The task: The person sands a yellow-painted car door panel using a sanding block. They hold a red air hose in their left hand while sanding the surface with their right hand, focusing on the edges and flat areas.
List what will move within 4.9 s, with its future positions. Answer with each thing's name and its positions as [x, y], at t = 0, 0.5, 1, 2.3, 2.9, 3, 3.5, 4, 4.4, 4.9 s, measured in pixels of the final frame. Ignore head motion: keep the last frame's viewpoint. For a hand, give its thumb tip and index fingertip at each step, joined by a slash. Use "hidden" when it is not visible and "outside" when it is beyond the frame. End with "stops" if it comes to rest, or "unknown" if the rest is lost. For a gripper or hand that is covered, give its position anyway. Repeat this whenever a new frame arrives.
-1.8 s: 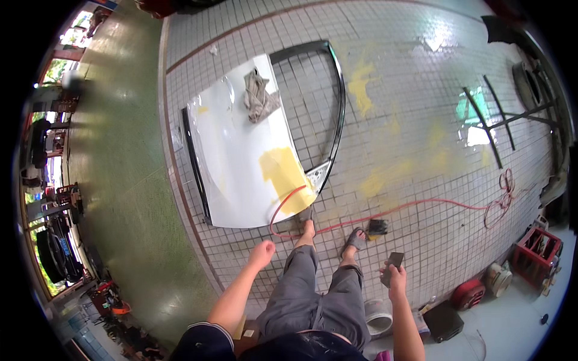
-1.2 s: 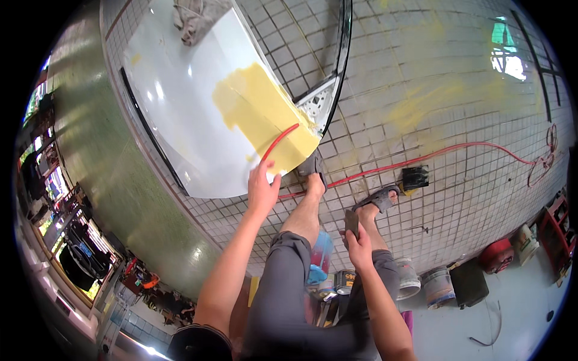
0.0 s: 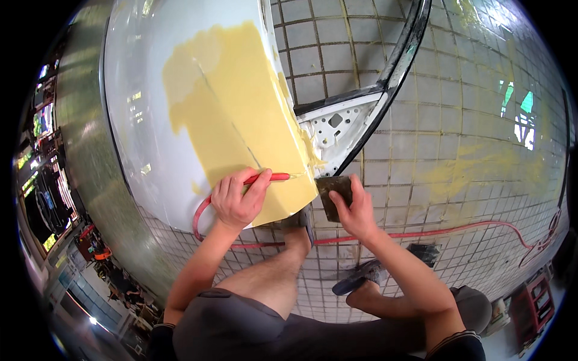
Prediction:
red hose: [274, 177] [277, 176] [278, 175] [279, 175] [278, 175] [279, 175] [277, 174] [285, 186] [268, 174] [268, 173]
left hand: [263, 180]/[267, 170] [264, 179]/[268, 168] [263, 178]/[267, 168] [265, 177]/[270, 166] [265, 177]/[269, 166] [265, 176]/[270, 165] [263, 176]/[267, 167] [268, 188]/[275, 179] [252, 176]/[258, 167] [254, 175]/[258, 166]
right hand: [332, 192]/[342, 184] [331, 188]/[339, 180] [330, 187]/[335, 177] [331, 184]/[335, 176] [331, 184]/[332, 176] [331, 184]/[333, 177] [330, 184]/[334, 176] [333, 191]/[345, 186] [331, 190]/[337, 181] [331, 188]/[334, 181]

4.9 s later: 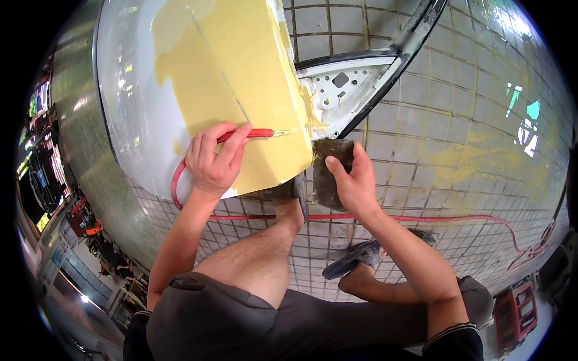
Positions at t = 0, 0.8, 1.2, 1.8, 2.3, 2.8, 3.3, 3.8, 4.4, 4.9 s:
red hose: [257, 133] [260, 132] [259, 133] [259, 133] [258, 133] [260, 136] [270, 150] [238, 115] stops
dark sanding block: [332, 172] [334, 169] [333, 167] [332, 163] [330, 164] [352, 147] [329, 167] [316, 161] [313, 154] [322, 160]
left hand: [242, 136]/[247, 125] [242, 136]/[249, 124] [242, 136]/[248, 124] [242, 136]/[249, 123] [242, 135]/[247, 124] [248, 143]/[252, 129] [261, 159]/[259, 149] [230, 119]/[230, 107] stops
right hand: [328, 157]/[332, 150] [329, 154]/[332, 142] [328, 152]/[331, 141] [329, 147]/[332, 136] [328, 147]/[330, 137] [346, 134]/[351, 127] [324, 163]/[336, 153] [318, 177]/[317, 156] [318, 180]/[316, 157] [325, 175]/[322, 156]

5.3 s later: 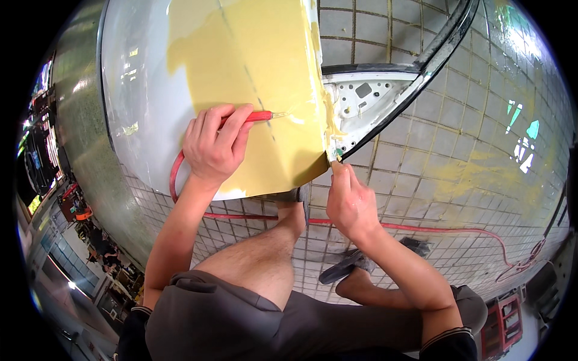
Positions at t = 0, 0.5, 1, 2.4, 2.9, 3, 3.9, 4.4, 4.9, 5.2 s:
dark sanding block: [331, 168] [330, 150] [340, 169] [329, 158] [346, 168] [346, 169] [343, 165] [336, 173] [335, 170] [351, 160]
right hand: [336, 187]/[334, 165] [335, 172]/[333, 154] [340, 171]/[346, 155] [335, 175]/[340, 159] [343, 165]/[359, 155] [343, 165]/[359, 156] [343, 148]/[347, 135] [340, 152]/[333, 149] [340, 149]/[343, 143] [352, 146]/[361, 141]

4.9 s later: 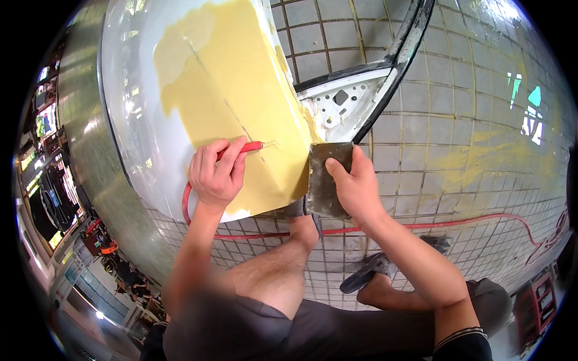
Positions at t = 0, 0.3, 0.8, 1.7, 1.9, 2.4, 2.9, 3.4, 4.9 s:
red hose: [251, 145] [251, 144] [252, 146] [254, 146] [253, 146] [250, 146] [250, 145] [248, 147] [244, 120]
dark sanding block: [329, 179] [342, 167] [341, 160] [341, 157] [342, 158] [335, 162] [331, 163] [373, 137] [326, 162]
left hand: [242, 149]/[241, 138] [241, 149]/[241, 137] [243, 150]/[243, 138] [243, 151]/[244, 138] [243, 150]/[243, 138] [242, 149]/[242, 137] [242, 148]/[242, 136] [238, 152]/[240, 138] [227, 132]/[244, 105]
right hand: [330, 159]/[333, 152] [340, 153]/[349, 147] [341, 145]/[351, 140] [339, 144]/[341, 132] [338, 145]/[341, 132] [331, 147]/[337, 131] [330, 145]/[335, 133] [381, 128]/[382, 116] [328, 170]/[336, 158]

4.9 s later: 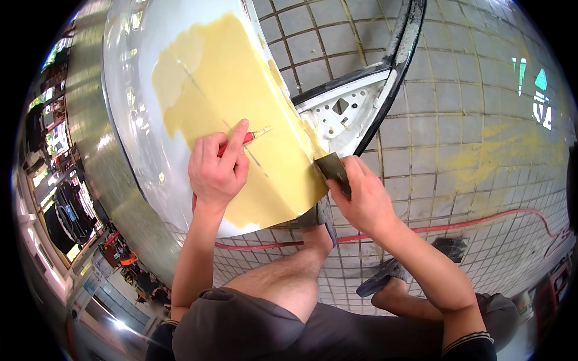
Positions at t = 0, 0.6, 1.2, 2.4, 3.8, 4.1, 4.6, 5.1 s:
red hose: [247, 137] [250, 136] [249, 136] [220, 109] [268, 254] [281, 257] [270, 255] [289, 195]
dark sanding block: [333, 173] [342, 161] [339, 164] [301, 82] [457, 171] [449, 248] [462, 246] [437, 235]
black sandpaper sheet with yellow backing: [449, 249] [449, 249] [449, 249] [449, 249] [449, 249] [449, 249] [476, 261] [354, 224]
left hand: [232, 149]/[245, 122] [235, 148]/[248, 122] [234, 147]/[244, 125] [212, 122]/[213, 98] [296, 178]/[314, 162] [297, 190]/[315, 176] [307, 197]/[312, 187] [312, 221]/[312, 195]
right hand: [335, 181]/[342, 169] [338, 153]/[346, 132] [335, 150]/[342, 129] [303, 80]/[315, 58] [461, 181]/[462, 159] [454, 253]/[455, 237] [451, 260]/[452, 249] [391, 239]/[375, 235]

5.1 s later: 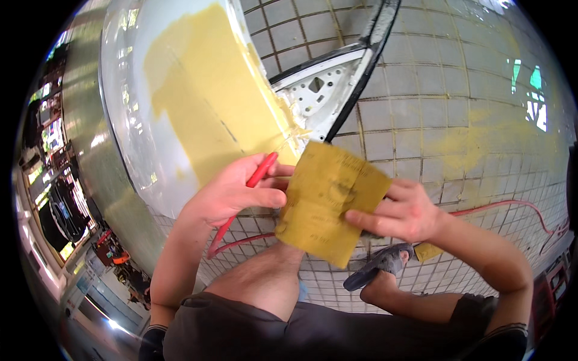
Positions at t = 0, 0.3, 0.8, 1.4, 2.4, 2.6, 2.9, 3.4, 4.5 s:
red hose: [262, 170] [249, 160] [263, 159] [262, 163] [186, 123] [184, 116] [183, 110] [186, 112] [188, 109]
dark sanding block: [425, 222] [398, 208] [322, 172] [329, 176] [265, 140] [237, 72] [234, 54] [231, 31] [236, 19]
black sandpaper sheet with yellow backing: [331, 202] [290, 182] [288, 173] [319, 173] [260, 140] [232, 68] [232, 52] [230, 29] [235, 16]
left hand: [283, 194]/[286, 171] [280, 186]/[263, 167] [286, 177]/[283, 161] [270, 176]/[262, 166] [207, 113]/[200, 107] [203, 98]/[199, 93] [201, 89]/[200, 86] [203, 87]/[200, 86] [203, 82]/[201, 82]
right hand: [370, 218]/[351, 211] [373, 185]/[365, 162] [316, 161]/[324, 145] [317, 186]/[329, 148] [280, 169]/[268, 121] [254, 115]/[246, 61] [245, 81]/[241, 34] [245, 68]/[241, 27] [243, 60]/[242, 22]

